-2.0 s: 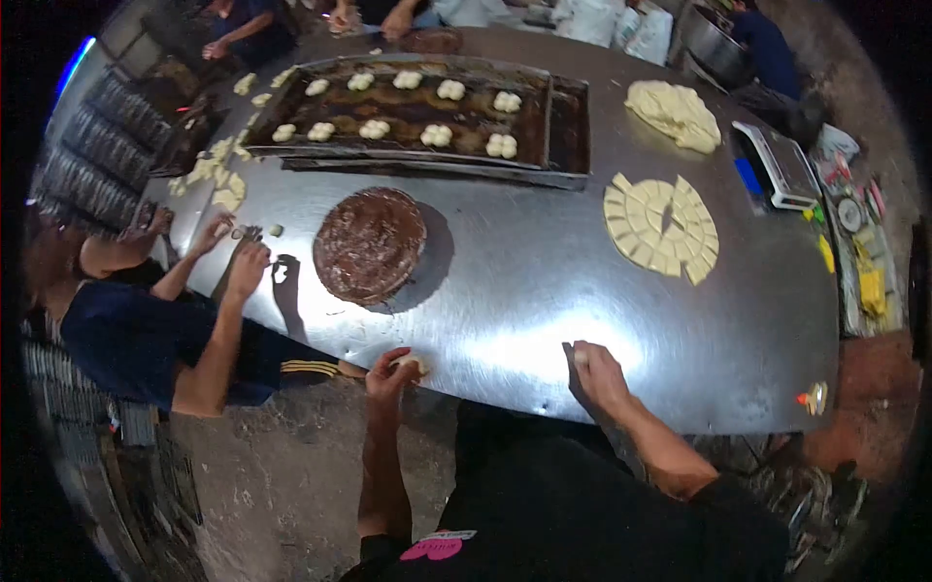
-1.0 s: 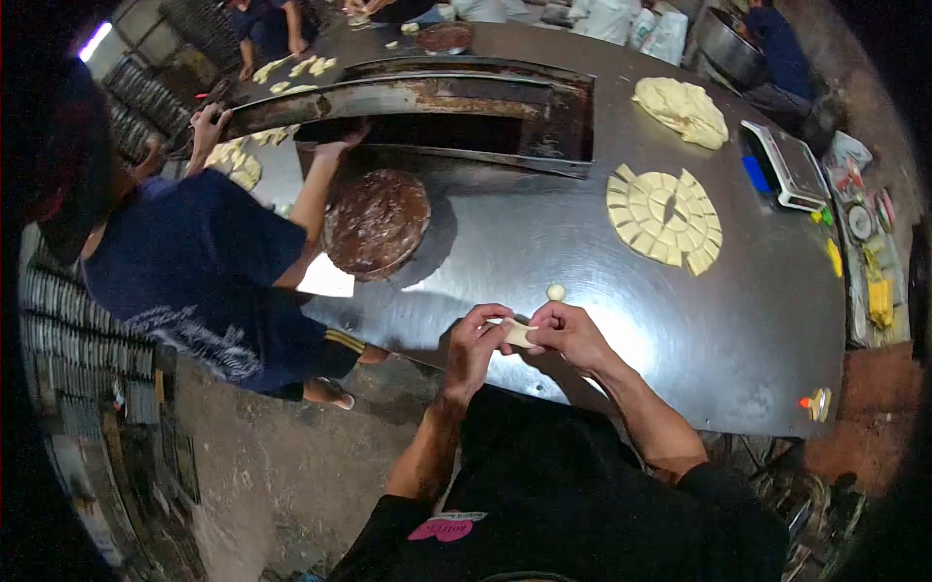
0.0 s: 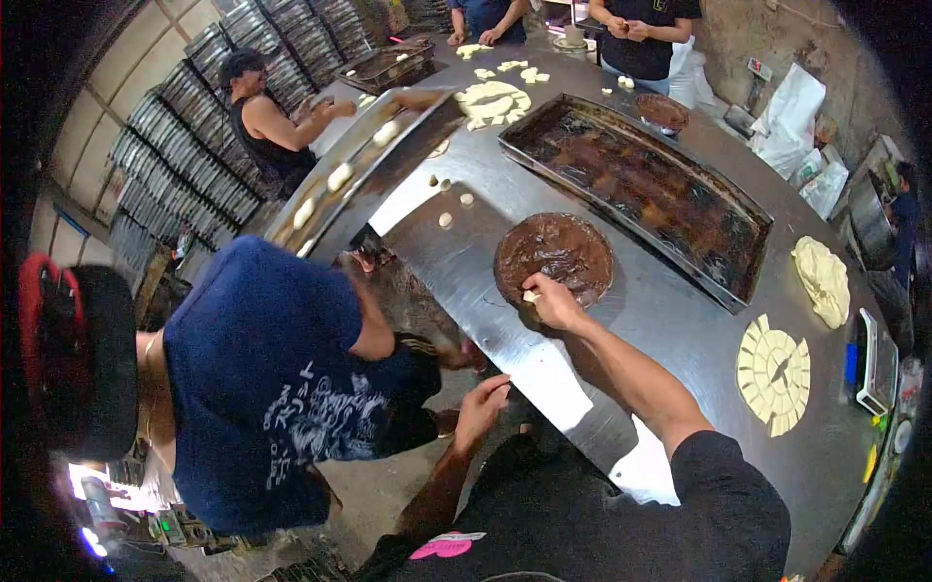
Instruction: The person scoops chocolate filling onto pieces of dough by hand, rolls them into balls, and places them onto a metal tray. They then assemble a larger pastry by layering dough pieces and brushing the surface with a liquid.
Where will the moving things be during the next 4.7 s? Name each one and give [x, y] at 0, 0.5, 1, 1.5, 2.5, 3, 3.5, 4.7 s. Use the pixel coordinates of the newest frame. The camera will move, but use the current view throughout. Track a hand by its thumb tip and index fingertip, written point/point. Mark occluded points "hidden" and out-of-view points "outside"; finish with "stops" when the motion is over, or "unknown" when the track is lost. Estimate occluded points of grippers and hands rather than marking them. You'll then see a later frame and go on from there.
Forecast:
chocolate-filled dough piece: [532, 295] [581, 367] [571, 381] [552, 355] [687, 448] hidden hidden [655, 424]
left hand: [503, 388]/[507, 377] [563, 375]/[563, 369] [563, 377]/[571, 367] [545, 344]/[559, 337] [648, 424]/[648, 409] [667, 417]/[690, 385] [594, 408]/[587, 384] [733, 385]/[737, 369]
right hand: [535, 300]/[526, 283] [596, 374]/[584, 354] [587, 370]/[583, 363] [562, 348]/[564, 340] [689, 460]/[693, 455] [697, 457]/[698, 454] [690, 434]/[693, 431] [788, 421]/[797, 417]

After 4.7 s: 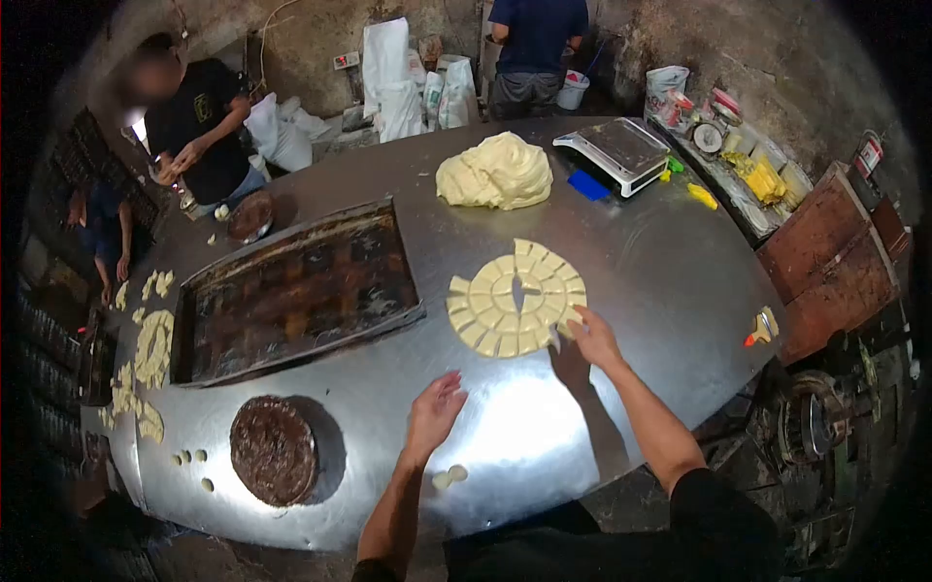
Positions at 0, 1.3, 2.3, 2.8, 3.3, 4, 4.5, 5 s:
bunch of cut dough pieces: [543, 263] [539, 256] [392, 426] stops
bunch of cut dough pieces: [485, 310] [485, 310] [488, 311] [496, 321] [496, 320] [375, 364] stops
bunch of cut dough pieces: [559, 314] [559, 314] [559, 314] [559, 314] [559, 314] [559, 314] [537, 323] [535, 329]
left hand: [463, 392]/[455, 373] [536, 260]/[533, 252] [440, 350]/[428, 335] [466, 298]/[452, 282] [474, 296]/[467, 286] [335, 387]/[324, 377] [494, 358]/[485, 332] [511, 337]/[504, 326]
right hand: [566, 326]/[573, 308] [547, 257]/[551, 251] [504, 275]/[516, 256] [490, 277]/[493, 270] [481, 291]/[482, 280] [409, 345]/[404, 328] [560, 297]/[569, 278] [544, 306]/[544, 305]

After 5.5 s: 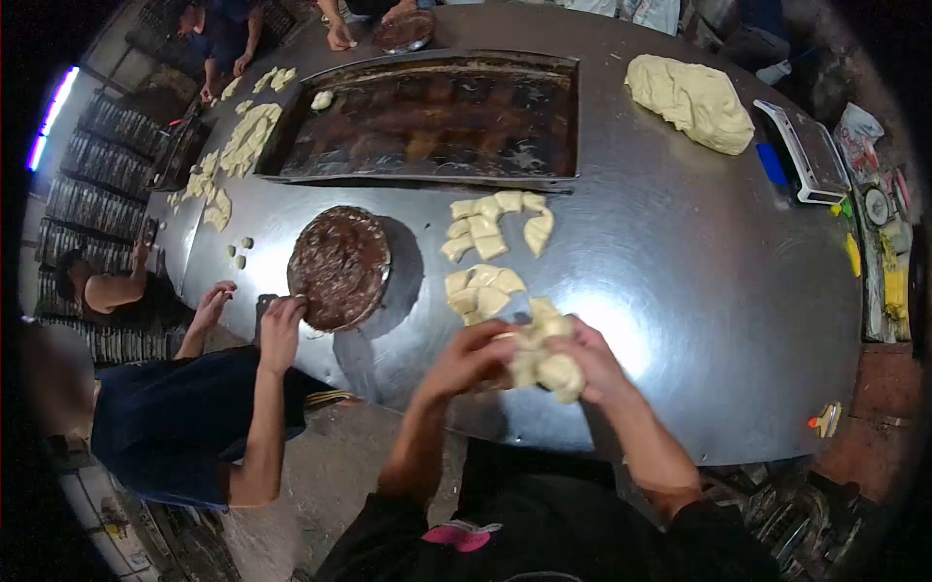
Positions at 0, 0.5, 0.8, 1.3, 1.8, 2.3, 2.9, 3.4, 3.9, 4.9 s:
chocolate-filled dough piece: hidden hidden hidden hidden [614, 352] [547, 364] [435, 356] [326, 317] [355, 369] [376, 398]
bunch of cut dough pieces: [543, 354] [461, 383] [457, 392] [431, 386] stops
left hand: [512, 336]/[520, 335] [392, 335]/[388, 325] [421, 370]/[419, 350] [523, 341]/[516, 323] [554, 331]/[552, 313] [539, 376]/[539, 359] [445, 388]/[429, 361] [345, 416]/[343, 404] [350, 380]/[359, 370] [375, 396]/[383, 376]
right hand: [549, 339]/[544, 323] [490, 400]/[495, 384] [464, 385]/[466, 374] [542, 322]/[548, 315] [622, 355]/[617, 319] [548, 372]/[548, 354] [437, 350]/[442, 319] [331, 328]/[322, 323] [357, 368]/[342, 355] [383, 406]/[375, 395]

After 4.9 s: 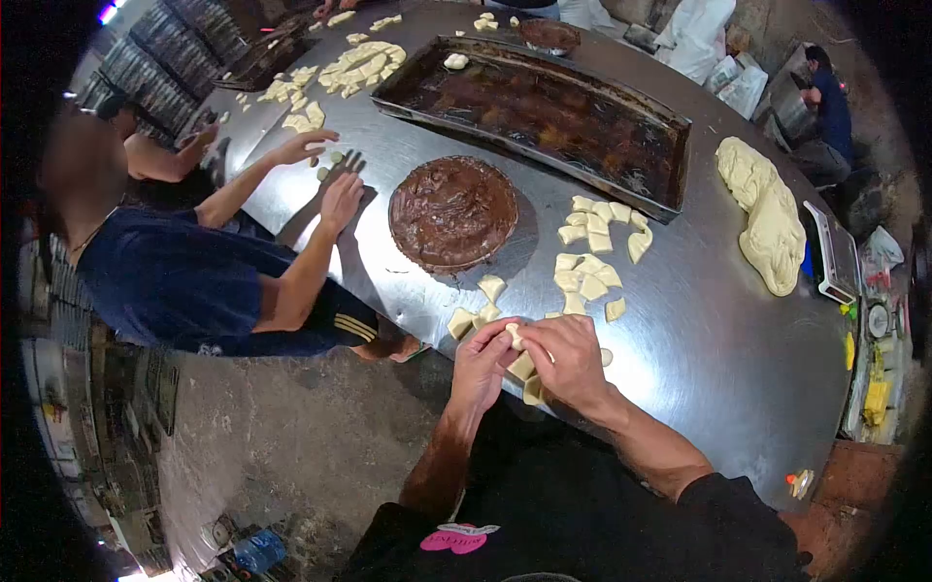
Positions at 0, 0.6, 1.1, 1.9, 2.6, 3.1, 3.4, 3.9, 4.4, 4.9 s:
chocolate-filled dough piece: [514, 335] [593, 347] hidden hidden hidden hidden [605, 341] [597, 340] [590, 340] [583, 340]
chocolate-filled dough piece: [615, 308] [615, 308] [615, 308] [615, 308] [600, 305] [496, 387] [479, 387] [601, 361] [603, 351] [470, 231]
left hand: [505, 334]/[513, 318] [597, 357]/[601, 335] [607, 412]/[605, 399] [609, 334]/[612, 319] [603, 311]/[600, 301] [497, 388]/[491, 364] [475, 385]/[473, 370] [598, 363]/[598, 353] [594, 367]/[591, 347] [446, 374]/[440, 357]
right hand: [532, 340]/[529, 326] [613, 361]/[619, 356] [666, 401]/[666, 396] [642, 380]/[645, 375] [658, 377]/[660, 375] [655, 404]/[654, 395] [606, 350]/[617, 324] [604, 368]/[606, 348] [613, 357]/[614, 332] [484, 245]/[463, 228]

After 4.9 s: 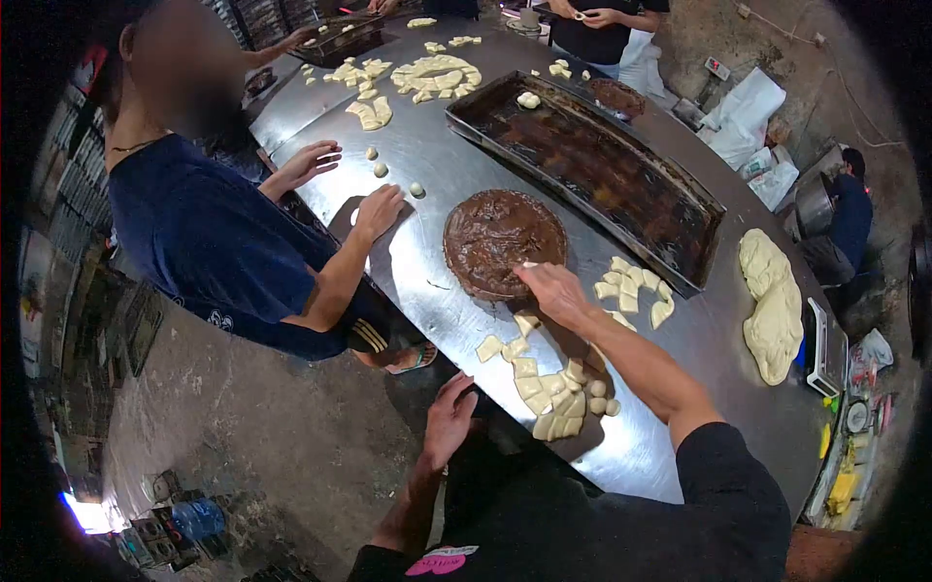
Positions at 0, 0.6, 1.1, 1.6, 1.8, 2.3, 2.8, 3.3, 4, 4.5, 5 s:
chocolate-filled dough piece: [597, 387] [597, 387] [597, 387] [597, 387] [597, 387] [597, 387] [597, 387] [597, 387] [608, 386] [613, 398] hidden
chocolate-filled dough piece: [529, 266] [533, 340] [586, 400] [533, 370] [527, 371] [617, 423] hidden hidden hidden [612, 398] hidden
left hand: [475, 395]/[471, 377] [524, 348]/[529, 342] [581, 407]/[579, 396] [524, 367]/[534, 357] [521, 359]/[535, 354] [622, 438]/[623, 419] [598, 467]/[594, 458] [578, 419]/[576, 406] [609, 394]/[628, 363] [610, 414]/[636, 372] [602, 413]/[604, 379]
right hand: [539, 282]/[526, 263] [548, 342]/[529, 321] [608, 416]/[612, 390] [553, 377]/[552, 367] [541, 366]/[545, 359] [637, 430]/[642, 429] [653, 451]/[653, 447] [663, 448]/[663, 448] [627, 394]/[641, 367] [622, 424]/[641, 385] [615, 428]/[636, 397]

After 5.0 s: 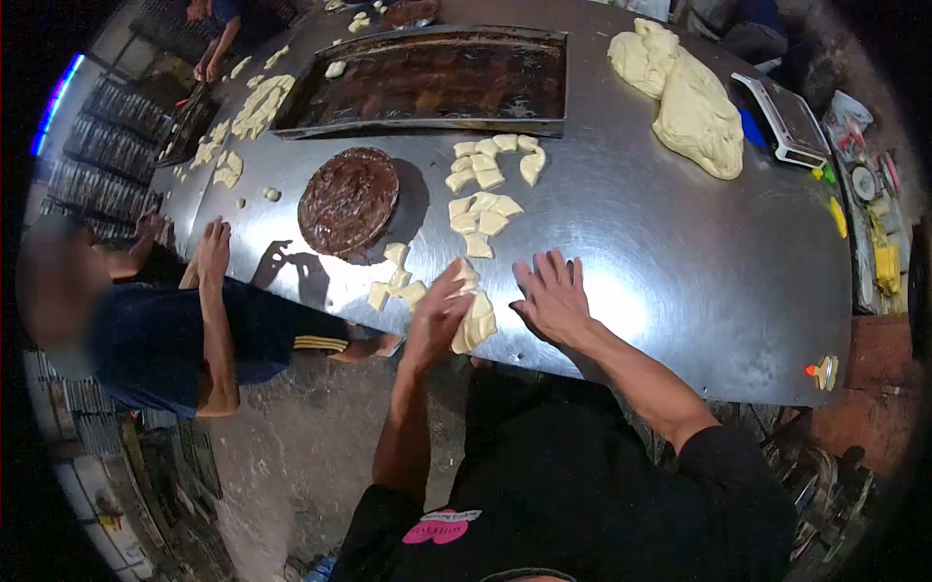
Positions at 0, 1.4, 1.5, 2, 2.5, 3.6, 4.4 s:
chocolate-filled dough piece: hidden [382, 290] [381, 296] [496, 247] [512, 267] [357, 263] [407, 295]
left hand: [472, 302]/[461, 267] [380, 285]/[380, 278] [379, 286]/[377, 276] [488, 252]/[490, 243] [494, 283]/[496, 269] [352, 279]/[360, 268] [403, 304]/[398, 293]
right hand: [524, 308]/[529, 266] [504, 100]/[516, 93] [498, 101]/[513, 93] [498, 250]/[494, 237] [518, 262]/[516, 238] [366, 260]/[349, 253] [422, 295]/[411, 278]

